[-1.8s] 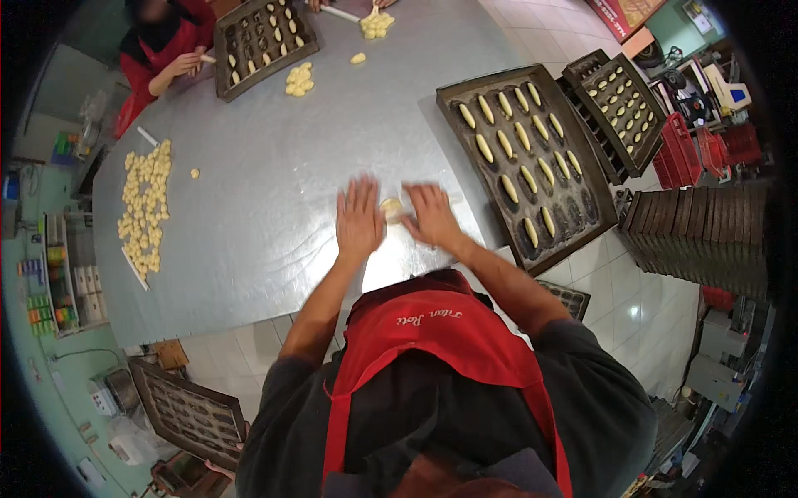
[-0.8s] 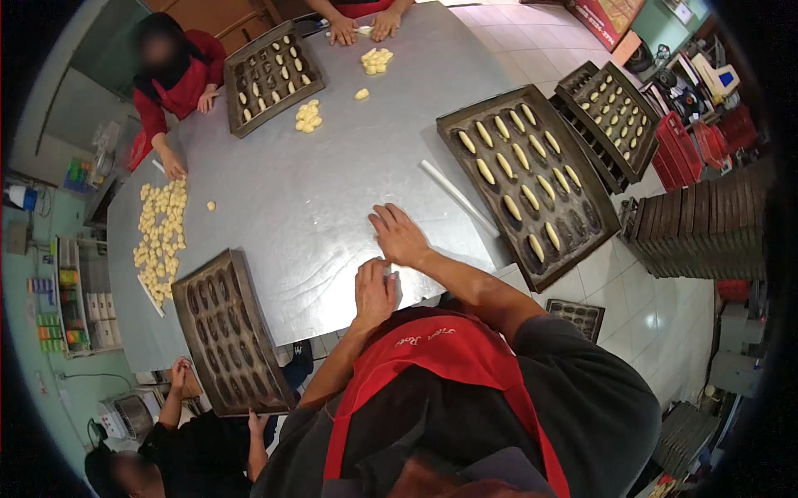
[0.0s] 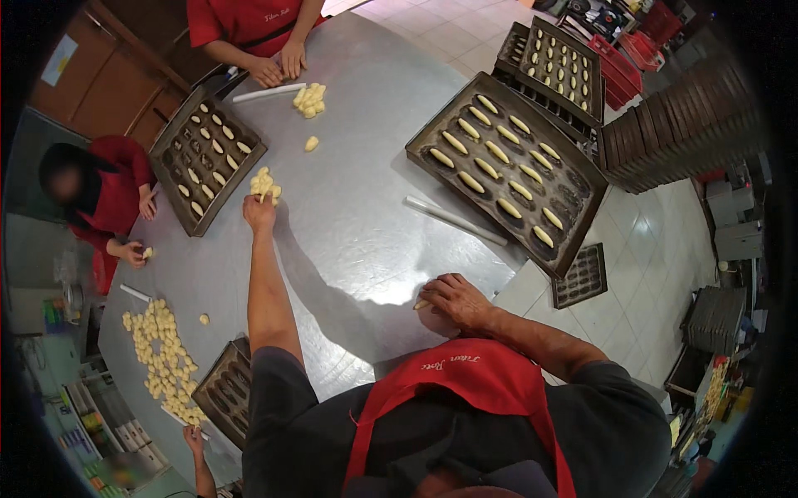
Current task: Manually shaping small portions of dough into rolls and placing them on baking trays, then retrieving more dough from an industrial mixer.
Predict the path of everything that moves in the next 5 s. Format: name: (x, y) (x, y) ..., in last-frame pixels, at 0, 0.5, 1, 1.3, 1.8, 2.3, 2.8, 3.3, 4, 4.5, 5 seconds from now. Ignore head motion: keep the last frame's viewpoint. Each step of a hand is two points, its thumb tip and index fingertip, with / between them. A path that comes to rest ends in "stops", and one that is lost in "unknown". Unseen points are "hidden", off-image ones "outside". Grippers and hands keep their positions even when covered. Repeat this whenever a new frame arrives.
white rolling pin: (455, 220) (455, 220) (455, 220) (459, 229) (440, 293) (449, 234) stops
small dough piece: (423, 303) (469, 279) (544, 200) (568, 208) stops
small dough piece: (262, 197) (315, 317) (349, 315) (423, 282) (428, 282) hidden hidden hidden (567, 184) (577, 194) (577, 194)
small dough piece: hidden hidden hidden hidden hidden hidden hidden (277, 194) (314, 324) (406, 289) (383, 289)
small dough lump: hidden hidden hidden hidden hidden hidden hidden hidden hidden (380, 311) (327, 292)
left hand: (268, 193)/(258, 198) (312, 309)/(306, 307) (346, 311)/(337, 305) (420, 290)/(414, 275) (411, 280)/(390, 259) (428, 284)/(410, 269) (381, 314)/(375, 303) (280, 198)/(271, 198) (320, 332)/(313, 321) (382, 297)/(379, 293) (391, 288)/(377, 277)
right hand: (437, 307)/(423, 294) (469, 281)/(465, 275) (541, 204)/(540, 184) (439, 233)/(435, 214) (439, 284)/(431, 261) (436, 275)/(418, 262) (415, 307)/(398, 278) (434, 317)/(420, 289) (572, 187)/(579, 176) (429, 285)/(425, 279) (408, 293)/(401, 254)

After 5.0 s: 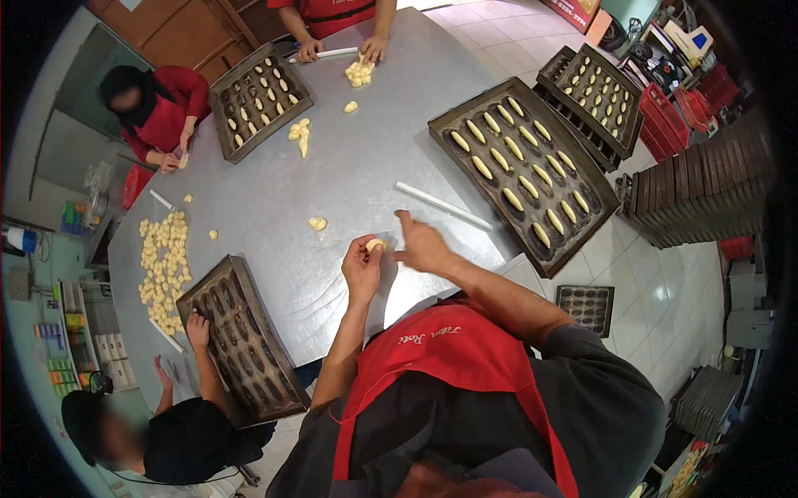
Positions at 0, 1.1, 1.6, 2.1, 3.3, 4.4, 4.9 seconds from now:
white rolling pin: (444, 207) (426, 235) (449, 184) (449, 184) (449, 184) (394, 141) (417, 204)
dark molded baking tray: (524, 172) (524, 172) (524, 172) (524, 172) (523, 169) (616, 108) (609, 93)
small dough piece: (374, 245) (408, 255) (414, 259) hidden (570, 188) (645, 103) (645, 103)
left hand: (381, 246)/(372, 233) (427, 301)/(420, 272) (418, 290)/(413, 266) (345, 281)/(332, 263) (351, 285)/(325, 277) (401, 183)/(393, 165) (440, 247)/(422, 233)
right hand: (395, 255)/(399, 217) (444, 251)/(446, 238) (430, 278)/(419, 264) (388, 265)/(390, 229) (583, 187)/(586, 174) (634, 189)/(638, 191) (631, 164)/(634, 163)

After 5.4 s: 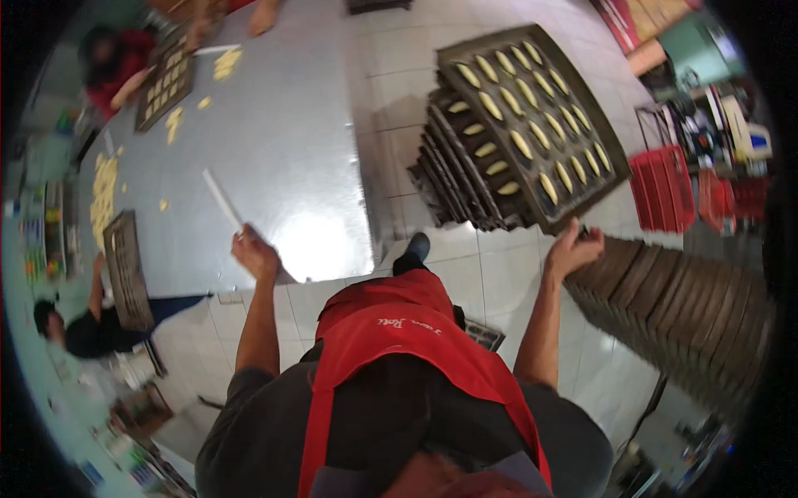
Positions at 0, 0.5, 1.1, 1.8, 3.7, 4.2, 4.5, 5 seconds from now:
white rolling pin: (224, 203) (257, 183) (250, 167) (175, 143) hidden hidden hidden hidden
dark molded baking tray: (534, 124) (518, 164) (518, 164) hidden hidden hidden hidden hidden
left hand: (255, 238)/(247, 223) (325, 302)/(303, 284) (361, 389)/(360, 390) (347, 364)/(348, 363) (218, 402)/(221, 401) (169, 369)/(170, 367) (162, 347)/(165, 345) (127, 339)/(130, 338)
right hand: (575, 220)/(594, 229) (349, 229)/(352, 200) (292, 174)/(293, 159) (232, 216)/(220, 204) (186, 320)/(188, 314) (181, 288)/(185, 284) (120, 281)/(122, 276) (122, 264)/(124, 261)

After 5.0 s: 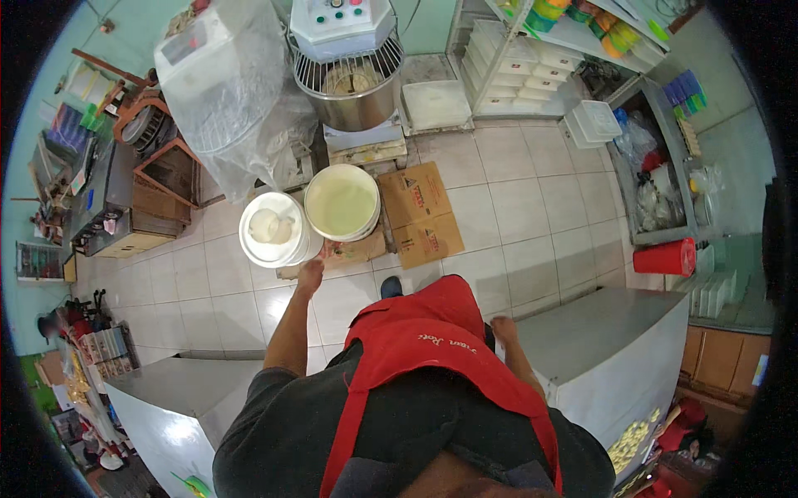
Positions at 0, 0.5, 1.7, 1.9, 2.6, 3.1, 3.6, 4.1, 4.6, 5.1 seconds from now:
wire mixer bowl guard: (349, 72) (349, 72) outside outside outside stops
large dough mass: (350, 80) (350, 80) (350, 80) (350, 80) (350, 80) (352, 85) (352, 89) (379, 109) (379, 106) (417, 64)
left hand: (320, 267)/(321, 269) (363, 293)/(361, 296) (374, 258)/(373, 263) (378, 254)/(377, 259) (445, 224)/(443, 231) (467, 265)/(469, 269) (363, 117)/(355, 114) (369, 102)/(346, 112) (373, 101)/(359, 112) (390, 90)/(384, 100)
right hand: (488, 326)/(491, 325) (515, 238)/(518, 241) outside outside (400, 113)/(406, 118) (398, 97)/(399, 109) (350, 104)/(356, 116) (408, 138)/(412, 144) (384, 112)/(378, 119) (452, 40)/(433, 66)

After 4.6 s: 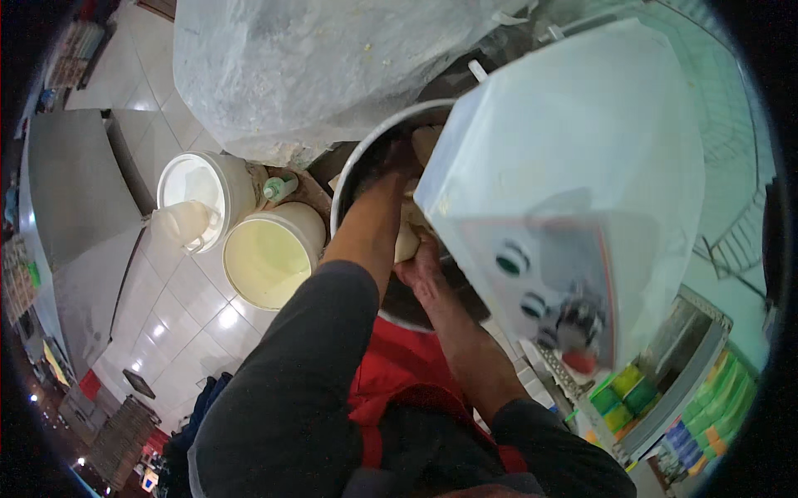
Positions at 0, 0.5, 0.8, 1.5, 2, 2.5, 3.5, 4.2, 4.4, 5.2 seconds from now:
large dough mass: (411, 224) (441, 367) (327, 279) (350, 251) (357, 290) (354, 332) (23, 210) hidden hidden hidden
sticky dough scraps: hidden hidden hidden hidden (432, 215) (432, 215) (432, 215) (432, 215) (432, 215) (442, 191)
left hand: (432, 185)/(414, 161) (409, 293)/(402, 265) (276, 312)/(301, 293) unknown
right hand: (413, 223)/(401, 214) (500, 401)/(461, 363) (276, 370)/(275, 350) (426, 202)/(410, 191) (460, 308)/(428, 288) (385, 475)/(351, 444) unknown

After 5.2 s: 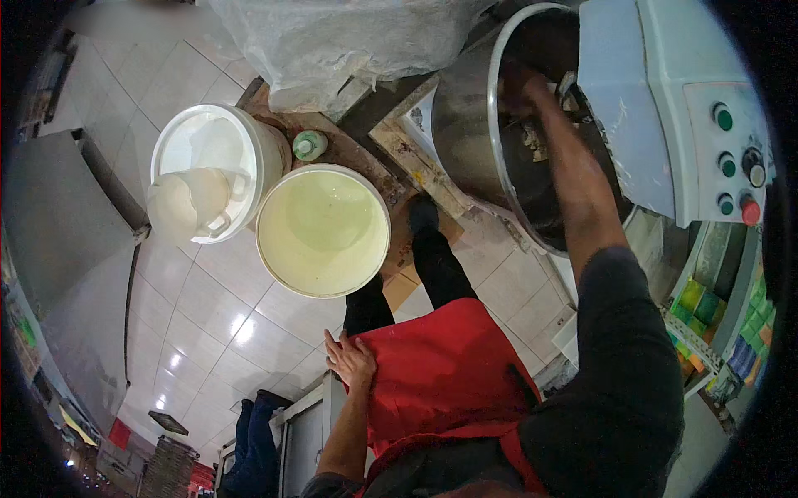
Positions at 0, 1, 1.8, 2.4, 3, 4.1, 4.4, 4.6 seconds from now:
sticky dough scraps: (536, 131) (543, 112) (573, 121) (568, 149) (549, 134) (553, 168) (546, 154) (554, 171)
right hand: (537, 87)/(543, 81) (528, 68)/(547, 63) (584, 130)/(585, 121) (577, 188)/(577, 177) (561, 135)/(561, 136) (566, 146)/(575, 139) (565, 127)/(570, 124) (568, 188)/(567, 178)

